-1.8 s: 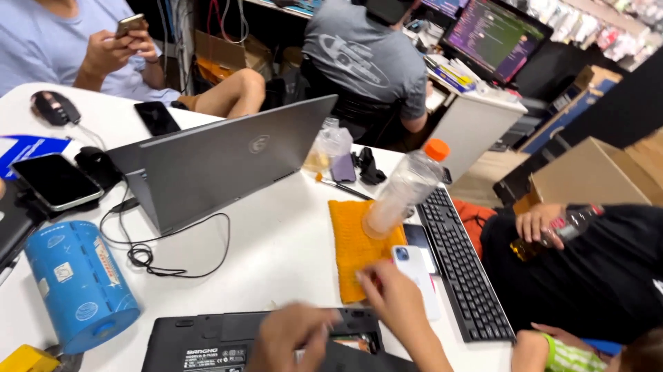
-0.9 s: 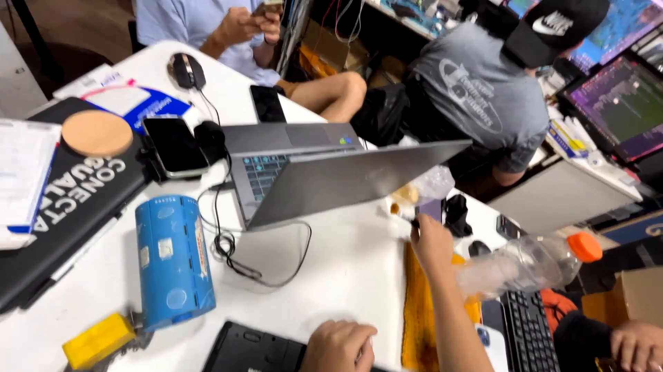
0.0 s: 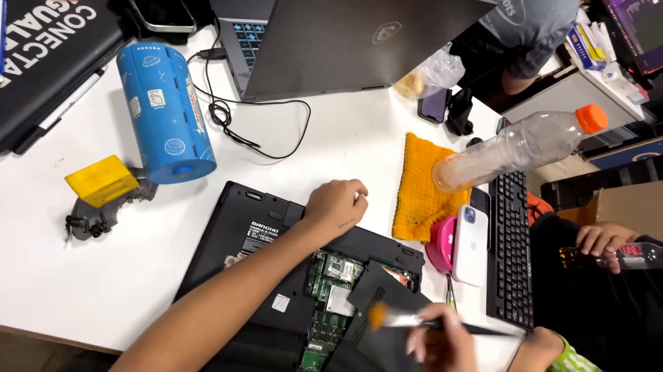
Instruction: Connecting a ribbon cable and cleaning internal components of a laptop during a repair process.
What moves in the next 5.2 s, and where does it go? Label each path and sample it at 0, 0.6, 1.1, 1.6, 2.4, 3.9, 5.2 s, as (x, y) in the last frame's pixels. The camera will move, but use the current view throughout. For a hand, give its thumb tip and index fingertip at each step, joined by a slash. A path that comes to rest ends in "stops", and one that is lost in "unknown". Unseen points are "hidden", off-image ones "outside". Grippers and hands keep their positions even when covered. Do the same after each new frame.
black-handled brush with orange bristles: (466, 329) (396, 318) (382, 317) (376, 317) (399, 296) (375, 315) (385, 326)
left hand: (361, 195)/(366, 196) (363, 196)/(369, 197) (355, 200)/(348, 205) (359, 193)/(369, 199) stops
right hand: (447, 320)/(424, 314) (351, 296)/(352, 300) (337, 297)/(340, 300) (334, 299)/(340, 306) (346, 280)/(347, 283) (330, 303)/(332, 309) (346, 309)/(355, 319)

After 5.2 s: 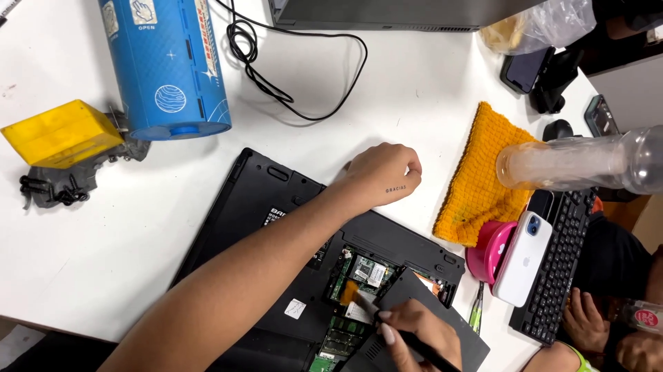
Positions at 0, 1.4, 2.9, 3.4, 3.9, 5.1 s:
black-handled brush with orange bristles: (416, 344) (443, 330) (411, 360) outside outside outside
black laptop access cover: (423, 331) (423, 331) (423, 331) (423, 331) (423, 331) outside
left hand: (410, 172)/(417, 180) (411, 171)/(419, 180) (410, 170)/(417, 177) (417, 174)/(420, 174) (419, 186)/(421, 186) (423, 345)/(376, 331)
right hand: (379, 326)/(386, 336) (409, 302)/(418, 325) (382, 338)/(384, 350) unknown

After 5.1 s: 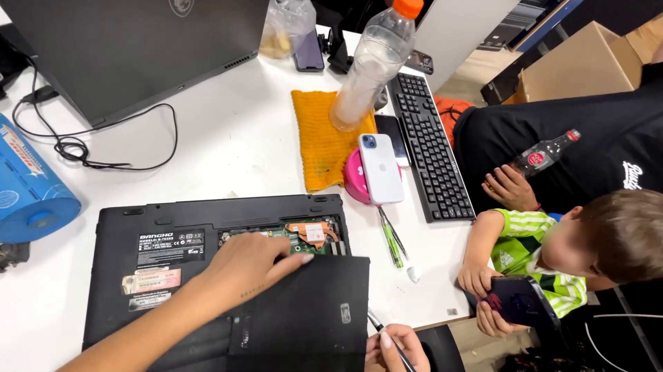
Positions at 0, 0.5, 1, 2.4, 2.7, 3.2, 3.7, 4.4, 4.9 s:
black-handled brush with orange bristles: (402, 356) (439, 315) (371, 249) (368, 233) (376, 236) (375, 248) (351, 237) (344, 234) (359, 240)
black laptop access cover: (302, 315) (315, 318) (337, 311) (324, 309) (323, 308) stops
left hand: (306, 256)/(273, 271) (313, 288)/(283, 293) (322, 310)/(294, 307) (318, 301)/(287, 300) (317, 299)/(285, 300) stops
right hand: (382, 335)/(380, 339) (442, 300)/(423, 304) (348, 225)/(358, 255) (344, 212)/(357, 238) (358, 216)/(369, 243) (360, 226)/(369, 261) (335, 207)/(346, 232) (328, 225)/(329, 224) (333, 224)/(353, 245)

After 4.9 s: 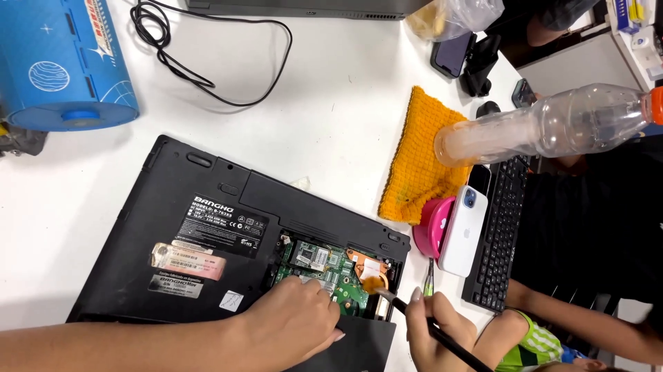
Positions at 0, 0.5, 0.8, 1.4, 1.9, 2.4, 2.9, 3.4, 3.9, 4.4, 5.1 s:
black-handled brush with orange bristles: (441, 337) (436, 336) (434, 332) (423, 325) (412, 323) (414, 338) (445, 345) (439, 371) (451, 358) (432, 347) (382, 339)
black laptop access cover: (342, 349) (341, 350) (341, 350) (338, 347) (334, 345) (329, 349) (315, 345) stops
left hand: (340, 336)/(308, 324) (340, 333)/(310, 321) (341, 332)/(311, 321) (339, 333)/(310, 319) (337, 331)/(310, 315) (341, 328)/(319, 309) (344, 257)/(320, 277) (359, 220)/(325, 245) (355, 149)/(331, 163) (338, 159)/(325, 165) (323, 172)/(332, 174)
right hand: (415, 295)/(429, 334) (403, 295)/(417, 326) (403, 294)/(421, 328) (393, 287)/(397, 320) (373, 284)/(389, 309) (361, 294)/(381, 322) (381, 293)/(397, 325) (385, 300)/(392, 331) (384, 289)/(403, 322) (392, 295)/(401, 330) (357, 314)/(364, 343)

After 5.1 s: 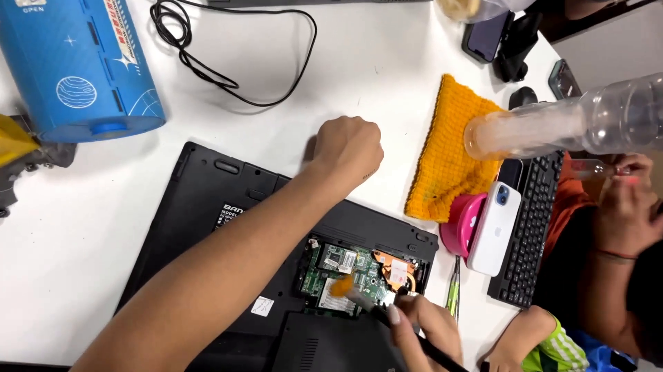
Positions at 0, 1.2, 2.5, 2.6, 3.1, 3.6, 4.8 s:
black-handled brush with orange bristles: (420, 342) (421, 338) (434, 289) stops
dark metal tweezers: (458, 286) (458, 286) (458, 286) (458, 286) (454, 279) (475, 323) (376, 311)
left hand: (349, 164)/(359, 167) (352, 160)/(360, 167) (367, 142)/(352, 159) (365, 140)/(352, 153) (361, 140)/(352, 158) (352, 149)/(352, 160) (348, 161)/(356, 162)
right hand: (390, 313)/(398, 342) (394, 307)/(405, 330) (436, 316)/(444, 321) (453, 312)/(453, 313) (448, 300)/(454, 308) (480, 345)/(489, 338) (370, 324)/(350, 316)

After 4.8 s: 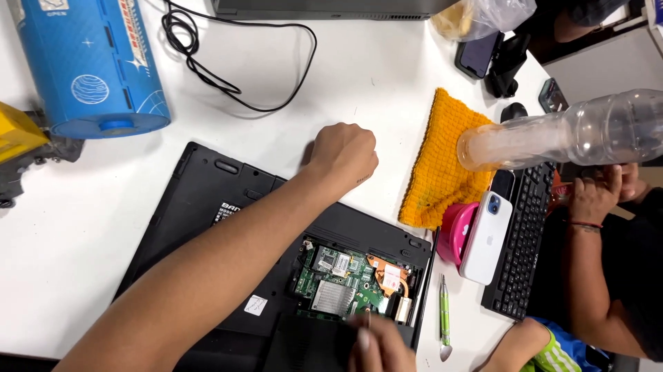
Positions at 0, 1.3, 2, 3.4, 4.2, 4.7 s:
dark metal tweezers: (368, 321) (358, 301) (357, 298) (364, 302) (374, 283) (383, 280)
right hand: (361, 335)/(342, 326) (352, 310)/(355, 299) (353, 308)/(354, 308) (359, 307)/(358, 299) (368, 291)/(366, 274) (378, 285)/(378, 280)

